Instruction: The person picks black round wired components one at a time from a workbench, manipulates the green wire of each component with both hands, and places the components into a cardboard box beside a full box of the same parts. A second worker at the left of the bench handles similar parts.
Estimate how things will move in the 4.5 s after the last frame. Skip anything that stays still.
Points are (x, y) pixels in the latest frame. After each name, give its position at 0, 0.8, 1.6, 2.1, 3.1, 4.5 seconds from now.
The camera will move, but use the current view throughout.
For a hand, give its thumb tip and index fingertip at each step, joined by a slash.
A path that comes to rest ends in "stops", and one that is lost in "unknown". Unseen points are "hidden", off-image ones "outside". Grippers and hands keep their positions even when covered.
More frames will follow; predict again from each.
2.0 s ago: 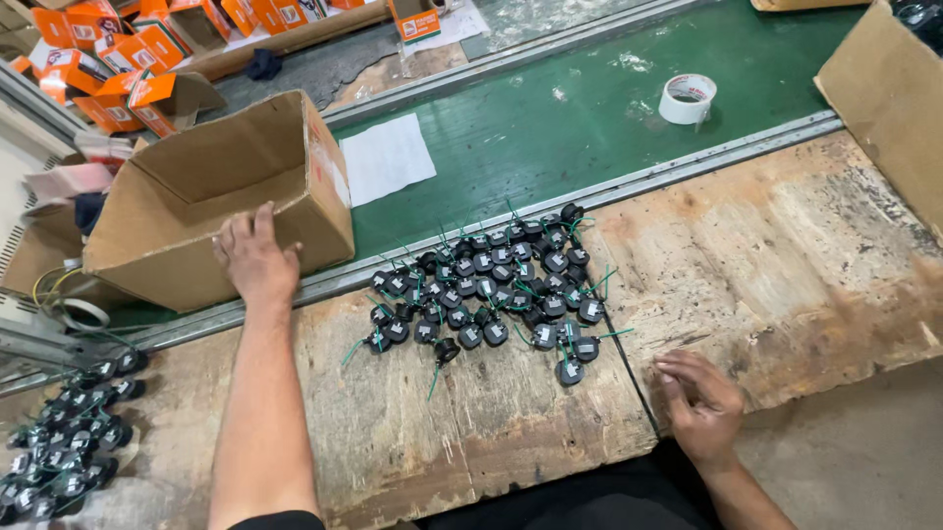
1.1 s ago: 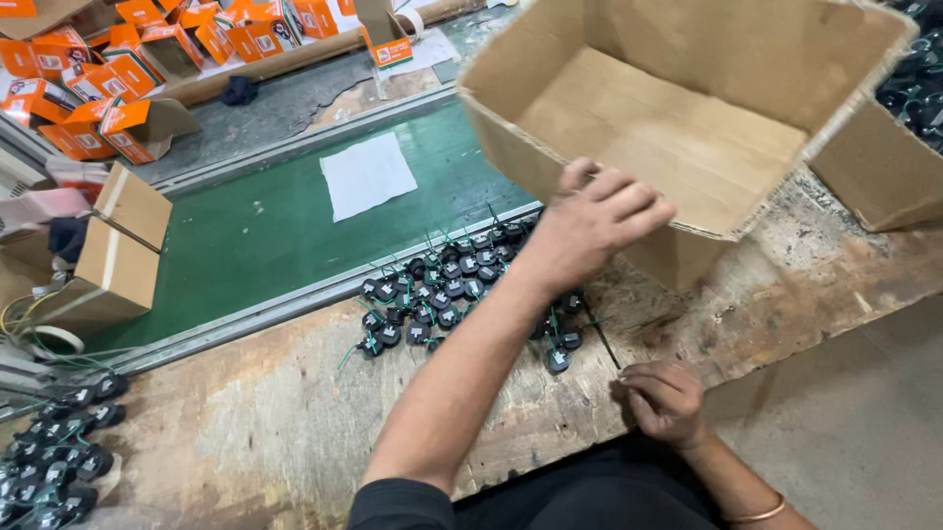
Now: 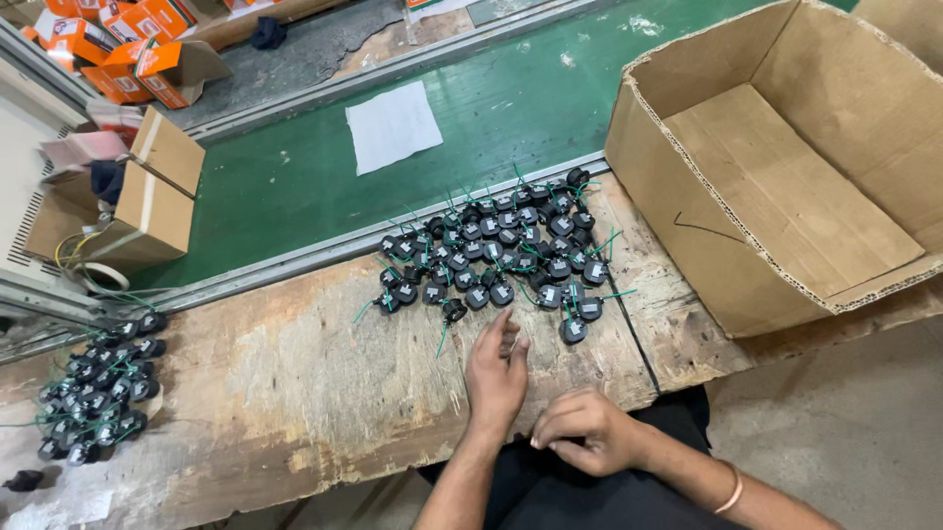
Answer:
black round wired component: (548, 297) (546, 398) (523, 402) (536, 401) (546, 405) hidden
black round wired component: (433, 293) (433, 293) (433, 293) (443, 320) (527, 404) hidden
black round wired component: (454, 311) (454, 311) (454, 311) (463, 329) (468, 326) (536, 399)
left hand: (524, 342)/(507, 313) (534, 380)/(544, 369) (448, 313)/(427, 302) (448, 336)/(450, 325) (518, 395)/(502, 390) (532, 388)/(516, 377)
right hand: (558, 442)/(550, 442) (528, 415)/(522, 392) (516, 417)/(502, 391) (525, 416)/(508, 393) (518, 422)/(516, 392) (522, 407)/(523, 385)

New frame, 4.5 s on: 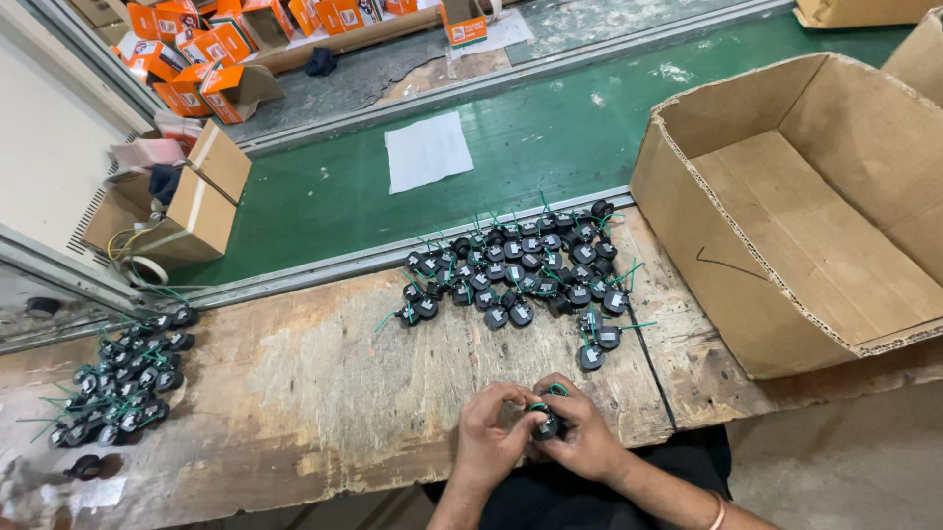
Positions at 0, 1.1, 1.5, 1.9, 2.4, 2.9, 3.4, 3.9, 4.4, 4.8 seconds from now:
black round wired component: (545, 425) (561, 434) (575, 415) (574, 421) (569, 428) (580, 402) (584, 394) (576, 410) (582, 394) (571, 394)
black round wired component: (497, 317) (497, 333) (471, 352) (547, 419) (542, 420) (558, 391) (561, 382) (550, 398) (558, 381) (555, 375)
black round wired component: hidden (477, 319) (477, 319) (477, 319) (477, 319) (466, 330) (535, 410) (525, 416) (535, 399) (535, 378)
black round wired component: (408, 315) (408, 315) (408, 315) (408, 315) (408, 315) (408, 315) (408, 315) (408, 315) (419, 333) (526, 411)
left hand: (543, 413)/(527, 401) (506, 343)/(499, 322) (467, 348)/(464, 338) (544, 396)/(550, 379) (541, 406)/(531, 397) (466, 342)/(468, 331) (532, 381)/(531, 372) (524, 398)/(504, 386) (417, 326)/(413, 314) (511, 396)/(511, 377)
right hand: (531, 434)/(533, 411) (526, 452)/(541, 435) (538, 427)/(534, 395) (540, 435)/(540, 406) (540, 438)/(536, 402) (560, 412)/(545, 384) (557, 406)/(543, 373) (543, 423)/(536, 388) (556, 404)/(542, 375) (547, 405)/(541, 366)

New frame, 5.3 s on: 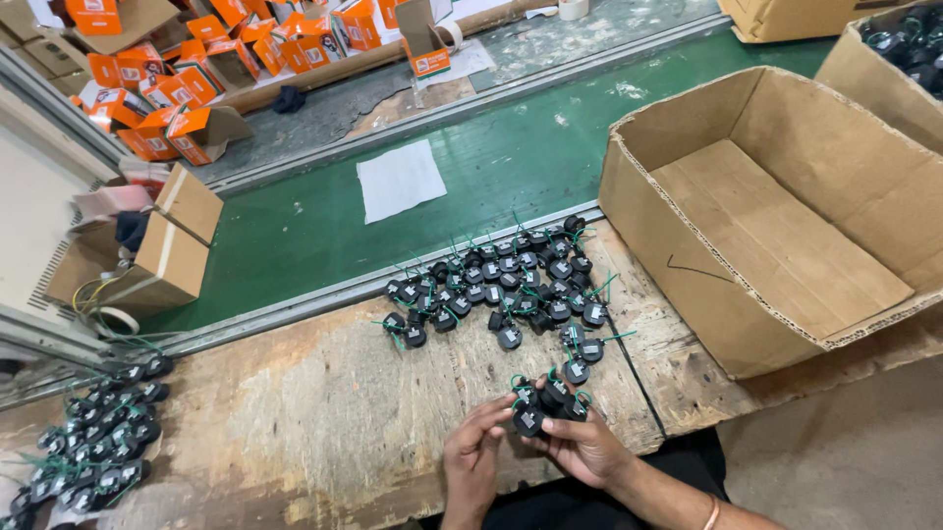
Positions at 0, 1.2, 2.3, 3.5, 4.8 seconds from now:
black round wired component: (393, 322) (397, 368) (536, 407) (773, 202) hidden
black round wired component: (414, 336) (414, 336) (414, 336) (434, 335) (533, 433)
left hand: (504, 427)/(508, 411) (388, 357)/(375, 343) (536, 418)/(509, 420) (462, 355)/(455, 331) (545, 419)/(523, 408)
right hand: (545, 425)/(540, 384) (550, 413)/(534, 377) (528, 448)/(532, 388) (878, 209)/(861, 205) (532, 447)/(530, 421)

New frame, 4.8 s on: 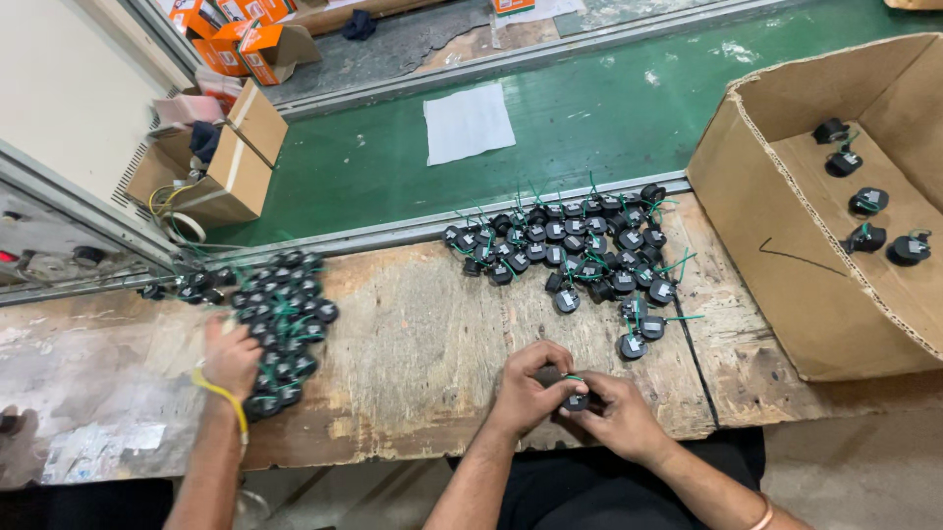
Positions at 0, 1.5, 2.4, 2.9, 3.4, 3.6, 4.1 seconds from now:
black round wired component: (576, 399) (580, 421) (588, 411) (593, 421) hidden hidden hidden
black round wired component: hidden (477, 318) (461, 353) (573, 413) (583, 415) (559, 436) (570, 419)
black round wired component: hidden hidden (407, 334) (407, 334) (407, 334) (414, 330) (416, 371)
left hand: (583, 388)/(562, 374) (488, 355)/(491, 343) (460, 362)/(466, 360) (566, 420)/(562, 406) (442, 362)/(437, 349) (420, 345)/(416, 332) (426, 370)/(422, 355)
right hand: (564, 413)/(565, 388) (569, 435)/(556, 405) (565, 427)/(554, 389) (571, 433)/(565, 389) (559, 430)/(559, 402) (542, 448)/(530, 427) (552, 432)/(545, 425)

